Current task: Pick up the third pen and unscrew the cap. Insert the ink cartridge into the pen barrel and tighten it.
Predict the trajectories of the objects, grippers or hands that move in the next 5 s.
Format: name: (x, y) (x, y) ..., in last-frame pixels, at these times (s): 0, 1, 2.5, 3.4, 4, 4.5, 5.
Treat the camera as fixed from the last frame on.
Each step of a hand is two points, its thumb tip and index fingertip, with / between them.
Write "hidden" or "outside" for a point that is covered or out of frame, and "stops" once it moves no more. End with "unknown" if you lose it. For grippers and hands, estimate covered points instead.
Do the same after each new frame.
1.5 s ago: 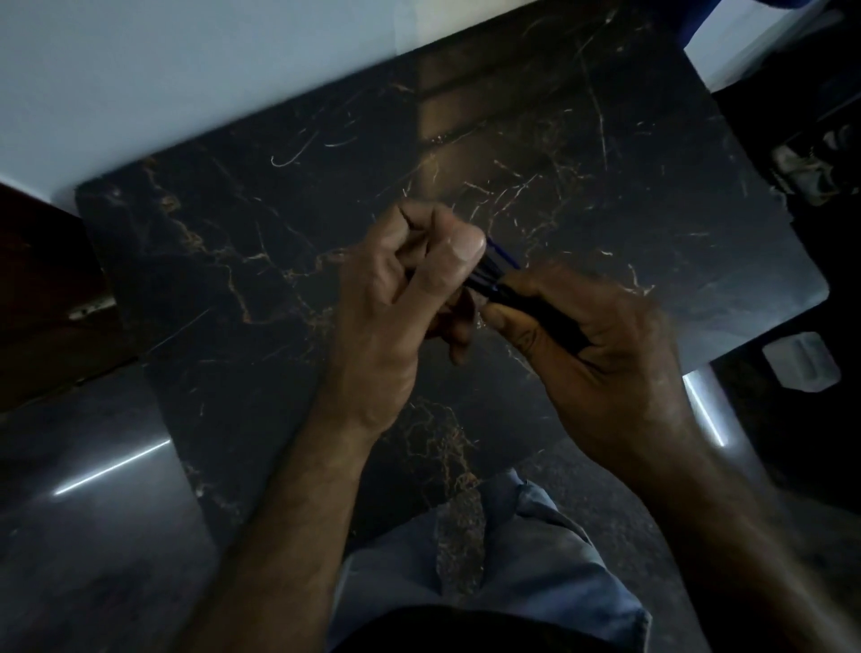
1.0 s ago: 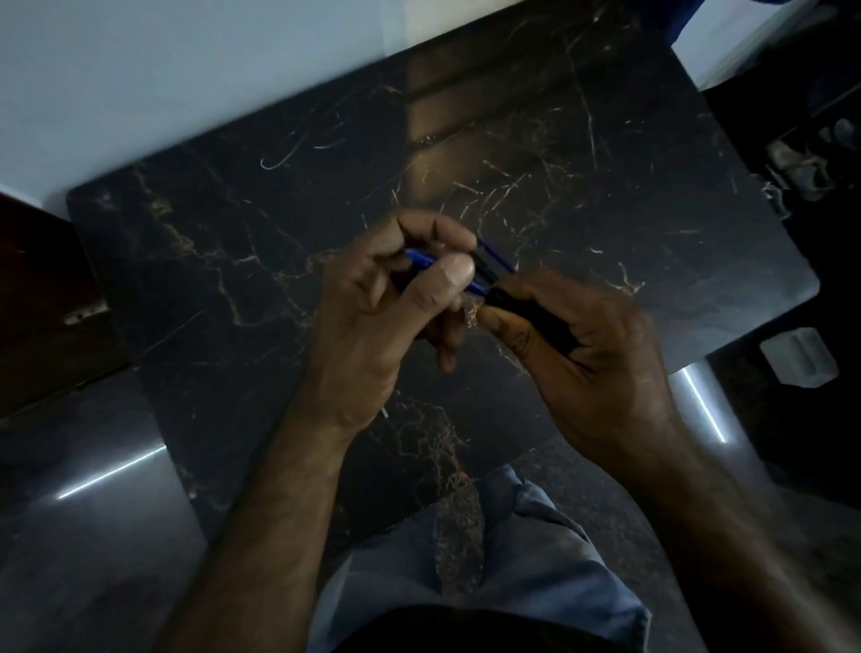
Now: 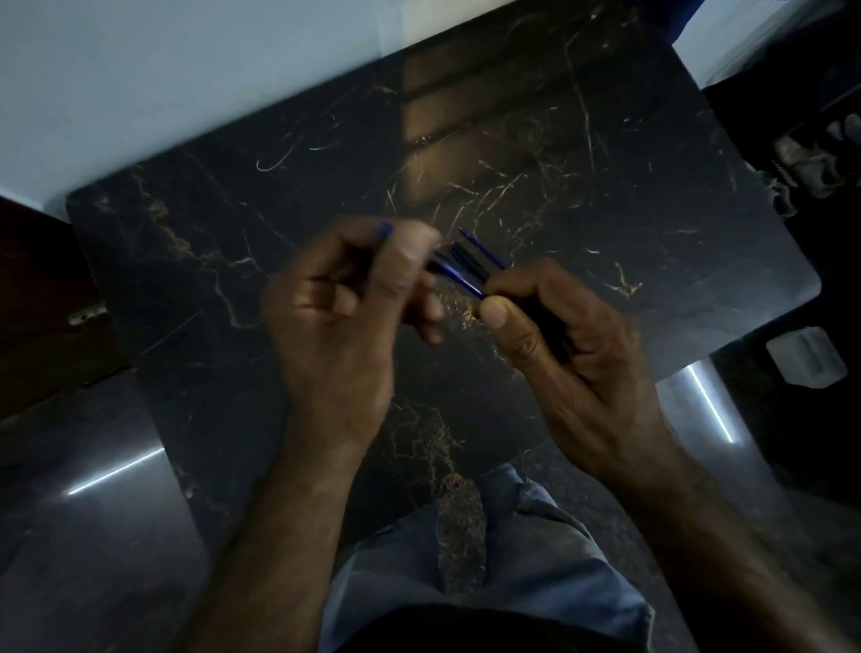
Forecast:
black pen barrel: (541, 323) (564, 348) (574, 349) (546, 350) (559, 354) (575, 330) (571, 324)
black pen grip section with blue tip: (404, 244) (387, 339) (386, 333) (386, 333) (386, 333) hidden hidden
blue ink refill: (463, 280) (488, 316) (398, 375) (443, 366) stops
blue ink refill: (373, 409) (373, 409) (373, 409) (359, 377) (369, 339) (461, 244) (578, 311)
left hand: (415, 235)/(428, 246) (389, 350)/(383, 332) (378, 372)/(380, 364) (379, 369)/(361, 387) (358, 313)/(372, 333) (458, 220)/(459, 239) (500, 257)/(480, 240)
right hand: (494, 301)/(481, 321) (517, 338)/(508, 357) (525, 336)/(512, 352) (499, 344)/(487, 361) (525, 348)/(490, 359) (554, 318)/(513, 297) (516, 317)/(501, 278)

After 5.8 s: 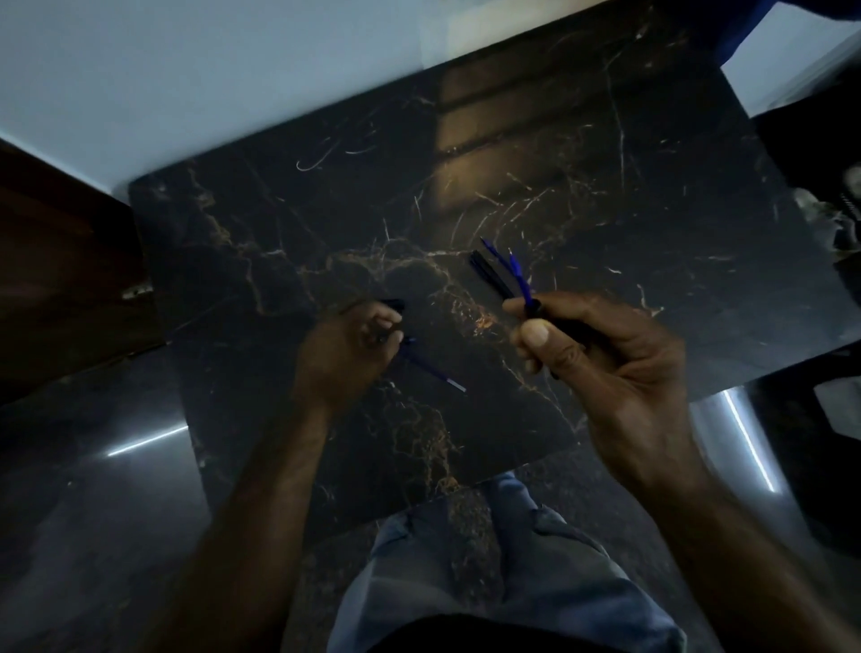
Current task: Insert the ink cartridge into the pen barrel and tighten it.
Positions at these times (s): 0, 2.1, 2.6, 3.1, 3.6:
black pen barrel: (573, 330) (581, 295) (583, 268) (585, 236) (520, 222)
black pen grip section with blue tip: hidden (424, 194) (466, 197) (459, 205) (413, 199)
blue ink refill: (522, 283) (502, 240) hidden hidden hidden
left hand: (398, 332)/(397, 324) (458, 196)/(468, 196) (493, 208)/(494, 207) (481, 220)/(495, 205) (434, 212)/(452, 190)
right hand: (535, 331)/(519, 308) (529, 277)/(529, 242) unknown

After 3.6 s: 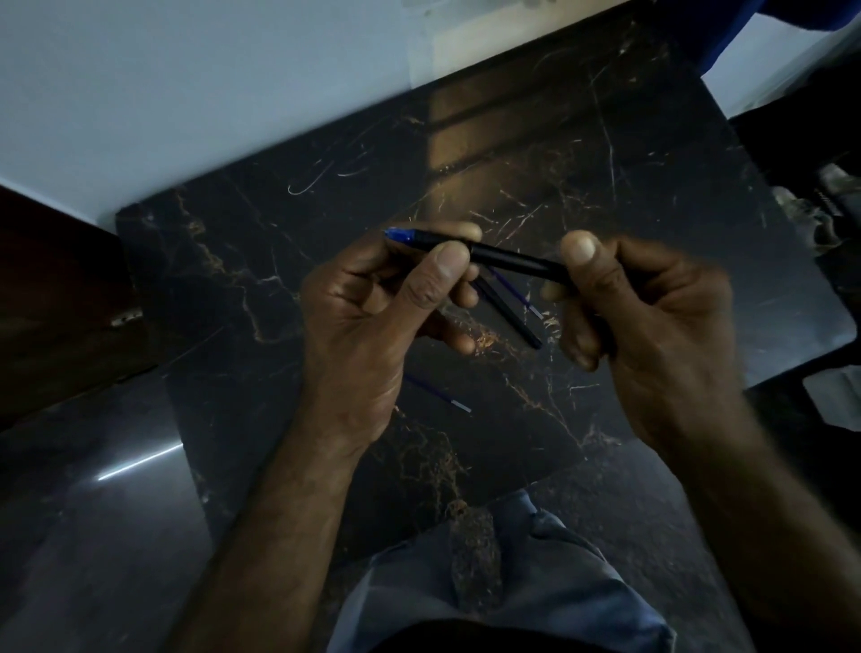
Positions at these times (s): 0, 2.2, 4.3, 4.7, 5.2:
black pen barrel: (531, 265) (485, 300) (504, 334) (467, 310) (483, 337)
black pen cap with blue clip: hidden hidden (399, 255) (405, 238) (461, 286)
left hand: (445, 259)/(462, 236) (426, 265)/(442, 250) (343, 190)/(420, 244) (347, 167)/(431, 200) (433, 379)/(407, 405)
right hand: (588, 252)/(554, 294) (460, 281)/(444, 326) (442, 307)/(448, 276) (410, 281)/(436, 279) (480, 334)/(471, 339)

